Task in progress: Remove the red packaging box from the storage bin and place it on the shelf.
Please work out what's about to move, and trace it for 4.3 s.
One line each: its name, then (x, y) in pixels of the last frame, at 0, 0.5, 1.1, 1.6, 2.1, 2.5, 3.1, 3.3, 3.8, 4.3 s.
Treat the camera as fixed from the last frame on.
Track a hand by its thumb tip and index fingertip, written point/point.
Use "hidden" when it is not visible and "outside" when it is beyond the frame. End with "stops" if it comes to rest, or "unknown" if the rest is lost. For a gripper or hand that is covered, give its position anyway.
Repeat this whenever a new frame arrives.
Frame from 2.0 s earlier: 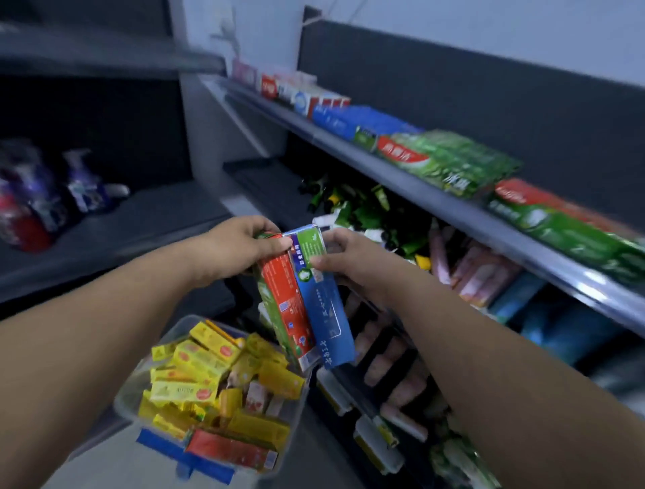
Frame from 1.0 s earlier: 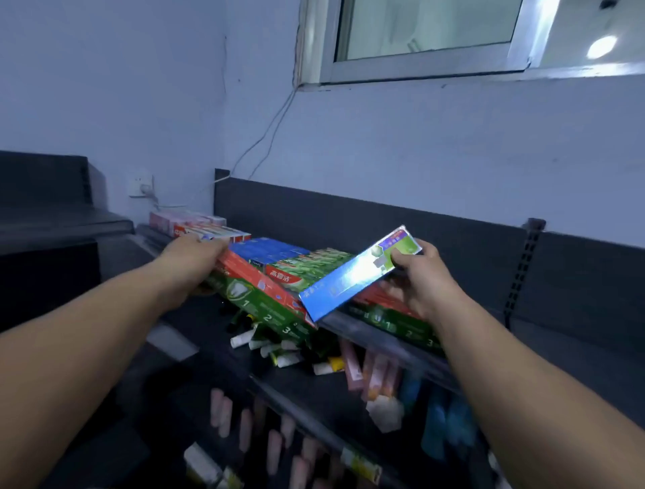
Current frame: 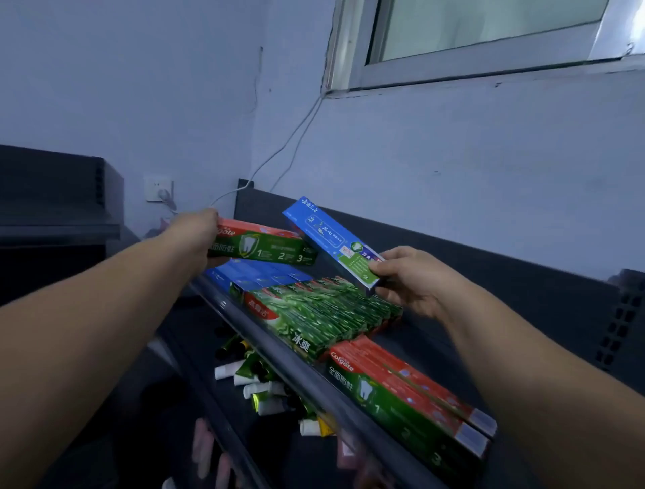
blue toothpaste box: (334, 243) (303, 234) (286, 255) (290, 260) stops
red and green Colgate box: (259, 243) (247, 235) (249, 227) (253, 231) (262, 233) (275, 225) (352, 252) (380, 267) (437, 302) (434, 307)
left hand: (218, 211)/(220, 222) (216, 207)/(215, 215) (216, 204)/(219, 215) (221, 208)/(223, 218) (231, 208)/(234, 219) (243, 199)/(246, 212) (311, 205)/(313, 228) (337, 218)/(341, 241) (389, 260)/(380, 288) (380, 258)/(374, 279)
right hand: (367, 267)/(369, 259) (328, 251)/(331, 246) (309, 262)/(309, 257) (314, 274)/(311, 269) (312, 273)/(305, 268) (324, 260)/(329, 251) (398, 262)/(395, 254) (433, 278)/(424, 280) (508, 301)/(500, 327) (503, 310)/(495, 335)

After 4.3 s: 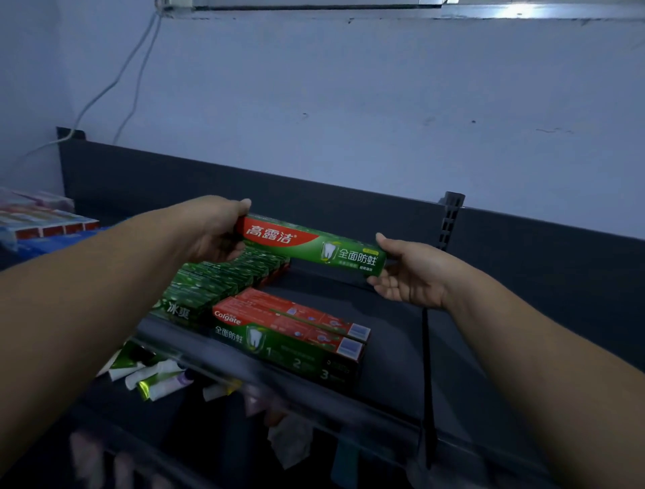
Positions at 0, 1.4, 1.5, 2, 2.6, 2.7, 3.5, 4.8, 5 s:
red and green Colgate box: (313, 246) (316, 258) (330, 265) (338, 281) (322, 305) (315, 301) (311, 302) hidden hidden
left hand: (254, 204)/(250, 228) (250, 243)/(256, 243) (267, 246)/(273, 249) (290, 217)/(278, 249) (273, 215)/(265, 248) (278, 223)/(270, 256) (135, 274)/(148, 263) (83, 229)/(92, 221) (75, 226)/(86, 218)
right hand: (369, 237)/(365, 260) (375, 268)/(365, 259) (390, 275)/(378, 266) (400, 300)/(391, 283) (375, 318)/(373, 301) (370, 325)/(363, 303) (301, 259)/(289, 254) (185, 232)/(200, 221) (183, 235)/(195, 232)

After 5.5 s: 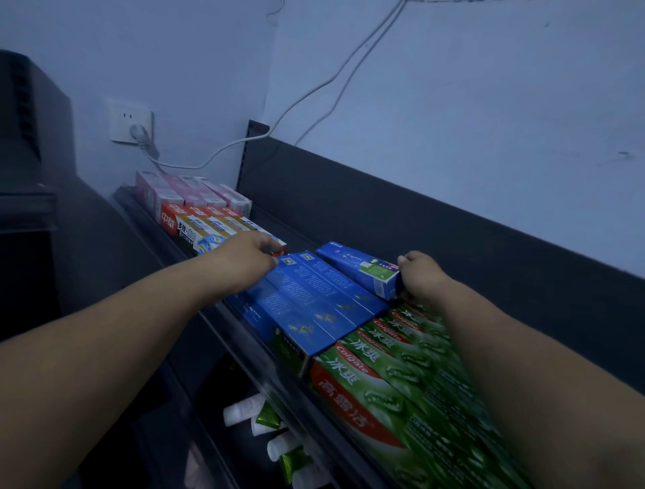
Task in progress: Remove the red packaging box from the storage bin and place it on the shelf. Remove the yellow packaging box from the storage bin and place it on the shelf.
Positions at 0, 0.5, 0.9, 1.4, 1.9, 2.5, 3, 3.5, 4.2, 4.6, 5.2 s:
blue toothpaste box: (359, 268) (356, 269) (352, 266) (357, 238) (358, 237) (346, 241) (352, 273) (358, 275) stops
left hand: (273, 259)/(282, 248) (283, 260)/(289, 247) (277, 260)/(285, 249) (287, 246)/(284, 228) (309, 218)/(319, 221) (301, 207)/(303, 229) (290, 211)/(275, 225) (272, 212)/(266, 224) outside outside outside
right hand: (401, 256)/(396, 268) (399, 275)/(390, 276) (384, 264)/(381, 272) (393, 239)/(391, 252) (408, 238)/(387, 262) (368, 274)/(377, 260) (364, 289)/(379, 292) (355, 267)/(357, 262) outside/(282, 473) outside outside

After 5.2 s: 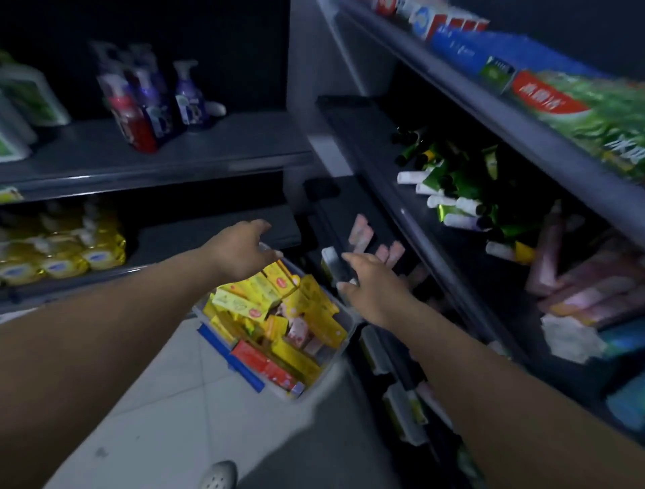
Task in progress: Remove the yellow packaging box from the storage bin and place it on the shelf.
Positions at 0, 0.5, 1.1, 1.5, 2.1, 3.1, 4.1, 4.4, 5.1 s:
red and green Colgate box: (267, 368) (267, 368) (260, 356) (263, 351) (330, 229) outside outside outside outside
left hand: (282, 250)/(266, 220) (243, 309)/(244, 287) (251, 354)/(249, 340) (255, 337)/(248, 337) (284, 217)/(298, 193) outside outside outside outside
right hand: (339, 280)/(346, 250) (274, 331)/(287, 311) (290, 344)/(301, 329) (306, 344)/(316, 334) (403, 256)/(396, 253) outside outside outside outside

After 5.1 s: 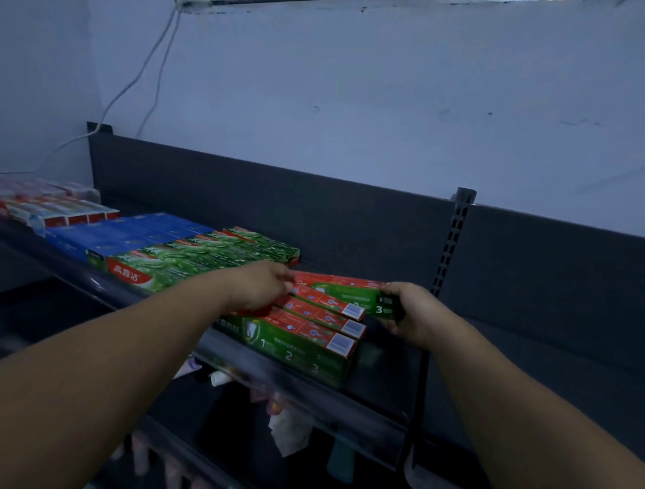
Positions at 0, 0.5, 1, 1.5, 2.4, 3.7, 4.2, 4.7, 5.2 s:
red and green Colgate box: (343, 293) (319, 287) (318, 288) (309, 289) stops
left hand: (294, 285)/(297, 279) (309, 301)/(305, 284) (299, 303)/(295, 284) (302, 307)/(301, 287) outside outside outside outside outside
right hand: (378, 293)/(376, 295) (356, 302)/(367, 300) (346, 306)/(339, 293) (347, 307)/(336, 296) outside outside outside outside outside

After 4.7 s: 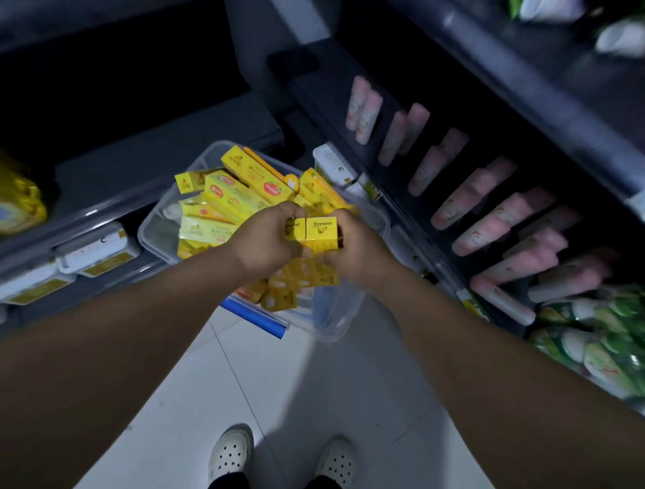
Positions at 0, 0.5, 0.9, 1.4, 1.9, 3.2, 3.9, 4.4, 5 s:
pair of yellow toothpaste boxes: (312, 247) outside hidden hidden hidden hidden hidden hidden hidden
left hand: (307, 252)/(307, 225) outside unknown
right hand: (314, 254)/(322, 228) outside unknown

